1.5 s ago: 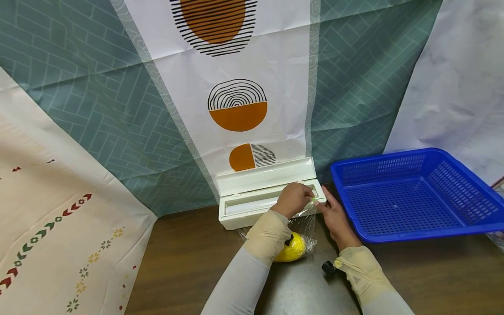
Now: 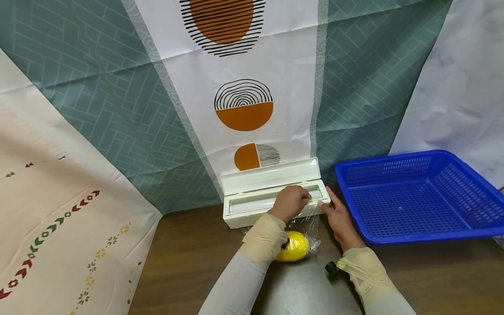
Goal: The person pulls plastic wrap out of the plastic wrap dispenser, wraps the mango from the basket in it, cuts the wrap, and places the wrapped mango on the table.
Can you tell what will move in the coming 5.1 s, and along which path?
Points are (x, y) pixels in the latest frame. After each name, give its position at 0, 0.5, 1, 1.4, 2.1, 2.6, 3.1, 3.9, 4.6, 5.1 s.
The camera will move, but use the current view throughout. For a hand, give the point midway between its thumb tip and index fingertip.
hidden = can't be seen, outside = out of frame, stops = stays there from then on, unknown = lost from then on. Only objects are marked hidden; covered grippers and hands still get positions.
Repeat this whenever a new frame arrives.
green slide cutter: (311, 200) (309, 201) (307, 201) (305, 201) (301, 203) (299, 204) (297, 204) (291, 205) (287, 206) (284, 206)
left hand: (308, 200) (306, 200) (304, 200) (302, 201) (299, 202) (298, 203) (295, 204) (290, 206) (286, 206) (283, 206)

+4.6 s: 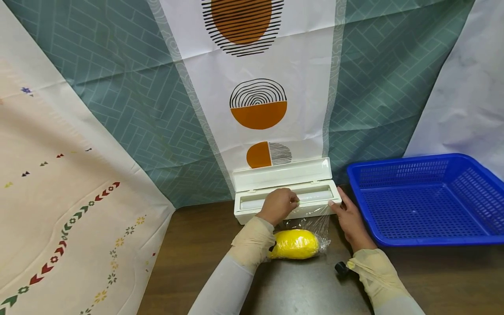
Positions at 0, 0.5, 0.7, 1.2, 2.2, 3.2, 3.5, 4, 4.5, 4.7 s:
green slide cutter: (298, 205) (295, 205) (294, 205) (291, 205) (287, 205) (280, 206) (279, 206) (277, 206) stops
left hand: (297, 204) (294, 205) (293, 205) (291, 204) (286, 205) (278, 205) (278, 205) (276, 206) stops

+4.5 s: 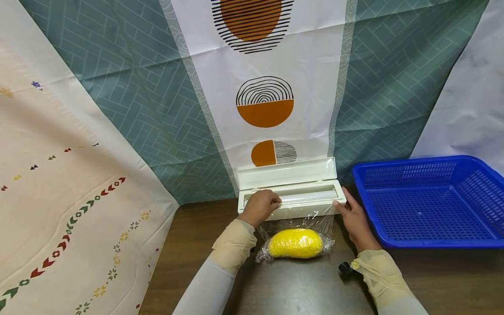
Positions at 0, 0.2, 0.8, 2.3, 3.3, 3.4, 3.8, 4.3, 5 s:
green slide cutter: (280, 205) (279, 205) (276, 206) (269, 206) (263, 206) (263, 206) (261, 206) (259, 207) (255, 208)
left hand: (279, 205) (278, 205) (275, 205) (267, 206) (261, 206) (261, 207) (260, 207) (258, 208) (254, 208)

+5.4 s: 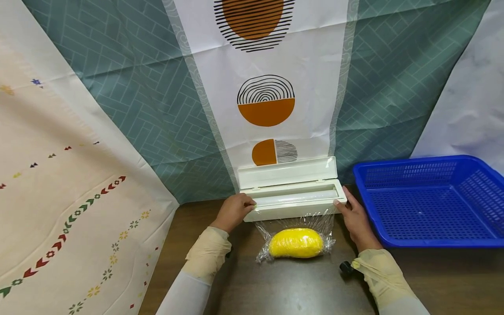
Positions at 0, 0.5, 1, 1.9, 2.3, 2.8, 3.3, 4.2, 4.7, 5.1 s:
green slide cutter: (254, 207) (252, 207) (249, 208) (244, 208) stops
left hand: (253, 207) (250, 207) (248, 208) (241, 208) (242, 208) (242, 206) (260, 212) (281, 235) (283, 243) (286, 243)
right hand: (339, 193) (339, 192) (339, 193) (339, 192) (339, 192) (339, 192) (340, 191) (330, 193) (299, 232) (297, 241)

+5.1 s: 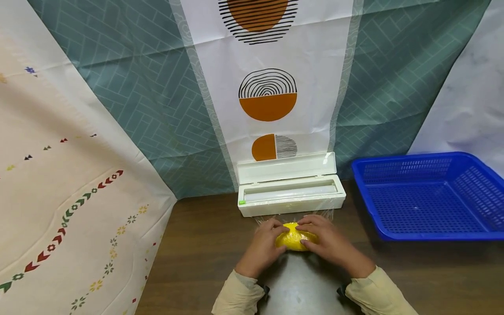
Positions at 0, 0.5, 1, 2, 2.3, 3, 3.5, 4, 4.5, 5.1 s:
yellow mango: (296, 236) (296, 234) (297, 234) (298, 238) (299, 240) (299, 248) (299, 245) (295, 242) (296, 239) (297, 236)
clear plastic wrap sheet: (297, 220) (296, 218) (297, 218) (297, 221) (298, 225) (299, 239) (298, 238) (295, 237) (295, 234) (297, 232)
left hand: (286, 238) (288, 237) (289, 237) (286, 238) (286, 240) (292, 250) (287, 239) (284, 232) (292, 237) (294, 236)

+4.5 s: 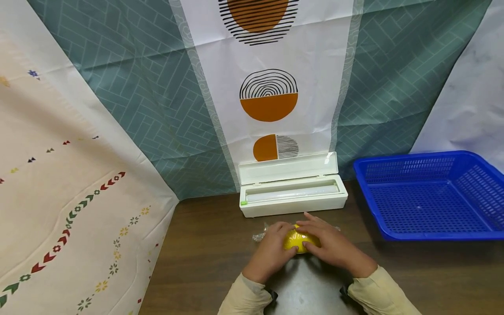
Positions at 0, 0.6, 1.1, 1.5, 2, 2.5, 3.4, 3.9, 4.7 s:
right hand: (298, 237) (299, 235) (301, 234) (301, 235) (299, 236) (296, 229) (296, 227) (301, 224) (310, 215)

